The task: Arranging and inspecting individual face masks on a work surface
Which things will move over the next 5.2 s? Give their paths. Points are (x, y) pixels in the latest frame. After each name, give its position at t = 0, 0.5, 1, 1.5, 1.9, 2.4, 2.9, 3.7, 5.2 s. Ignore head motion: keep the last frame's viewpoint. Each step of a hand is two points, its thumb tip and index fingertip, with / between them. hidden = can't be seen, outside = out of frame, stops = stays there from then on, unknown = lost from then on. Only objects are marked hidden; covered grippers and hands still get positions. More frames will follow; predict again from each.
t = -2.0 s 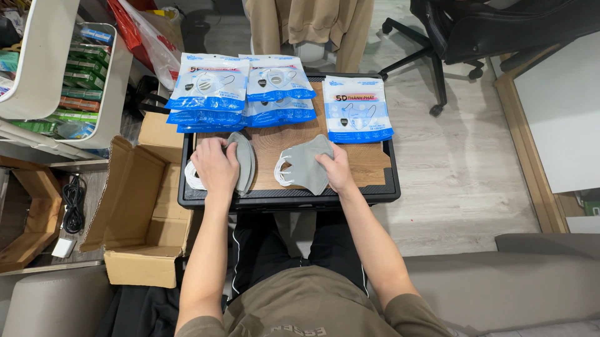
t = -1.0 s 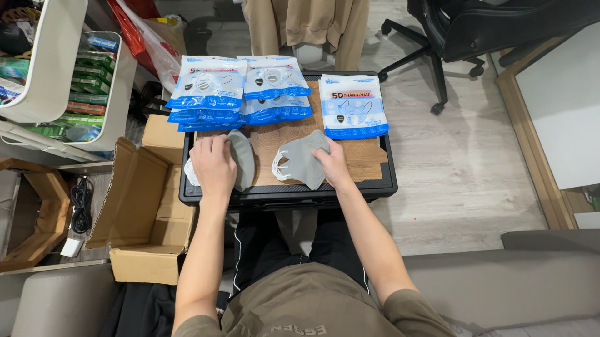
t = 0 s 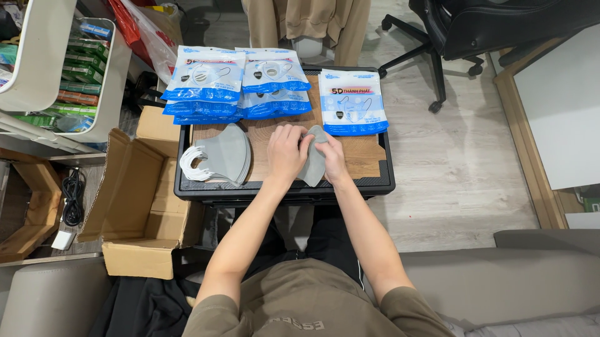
grey face mask: (224, 154) (224, 154) (224, 154) (231, 152) (233, 152) (233, 152) (259, 155) (315, 157) hidden
left hand: (312, 135)/(305, 135) (307, 132)/(300, 136) (268, 127)/(264, 134) (237, 132)/(228, 132) (236, 133)/(222, 130) (228, 133)/(225, 136) (262, 135)/(259, 133) (314, 135)/(309, 137) (236, 131)/(222, 131)

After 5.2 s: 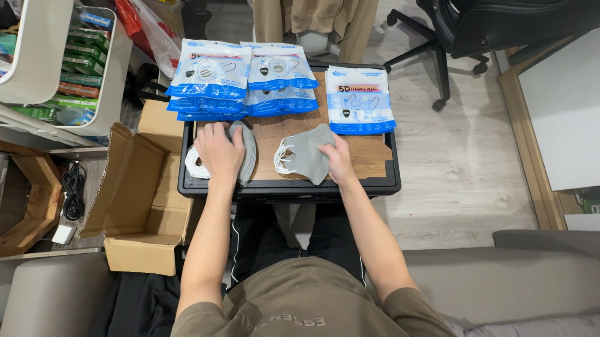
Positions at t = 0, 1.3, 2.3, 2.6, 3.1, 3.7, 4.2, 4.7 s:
grey face mask: (240, 152) (271, 157) (319, 157) (318, 156) hidden hidden hidden hidden
grey face mask: hidden hidden (230, 153) (230, 153) (230, 153) (242, 150) (243, 152) (248, 152)
left hand: (241, 129)/(227, 128) (271, 133)/(268, 138) (322, 138)/(309, 138) (323, 139)/(310, 136) (278, 127)/(271, 130) (234, 131)/(227, 129) (234, 130)/(228, 130) (238, 128)/(236, 132)

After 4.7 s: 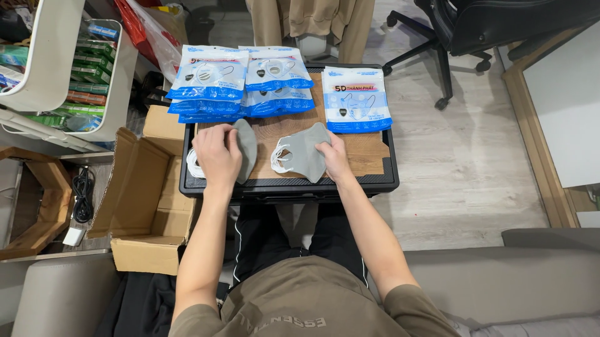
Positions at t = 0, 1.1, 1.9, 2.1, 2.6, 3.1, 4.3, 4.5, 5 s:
stack of grey face masks: (305, 153) (317, 154) (309, 153) (305, 153) (304, 153) (304, 153) (320, 154) (312, 154) (313, 155)
grey face mask: (242, 150) (317, 154) hidden hidden hidden hidden hidden hidden hidden
grey face mask: hidden (223, 153) (223, 153) (223, 153) (236, 152) (238, 149) (302, 155) (311, 154) (312, 154)
left hand: (234, 128)/(233, 132) (312, 132)/(307, 137) (297, 127)/(290, 127) (259, 125)/(256, 127) (233, 133)/(225, 132) (229, 133)/(226, 133) (297, 142)/(296, 136) (304, 141)/(304, 136) (309, 141)/(309, 135)

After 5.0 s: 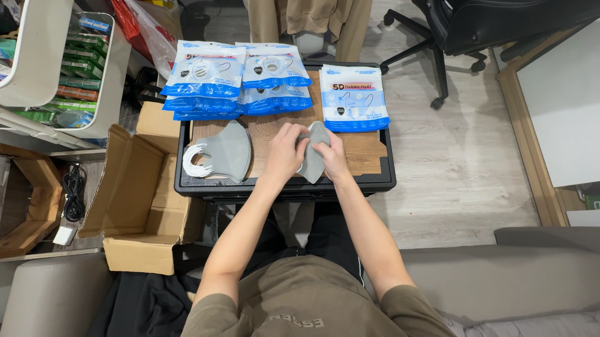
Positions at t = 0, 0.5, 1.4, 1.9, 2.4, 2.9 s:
stack of grey face masks: (310, 154) (306, 152) (299, 142) (308, 160) (313, 151) (319, 140)
blue and white mask pouch: (353, 98) (353, 98) (355, 99) (343, 111) (291, 140) (283, 138)
left hand: (307, 140)/(307, 133) (305, 140)/(299, 139) (354, 131)/(356, 129) (318, 118)/(327, 122) (290, 146)/(289, 133) (304, 146)/(303, 128)

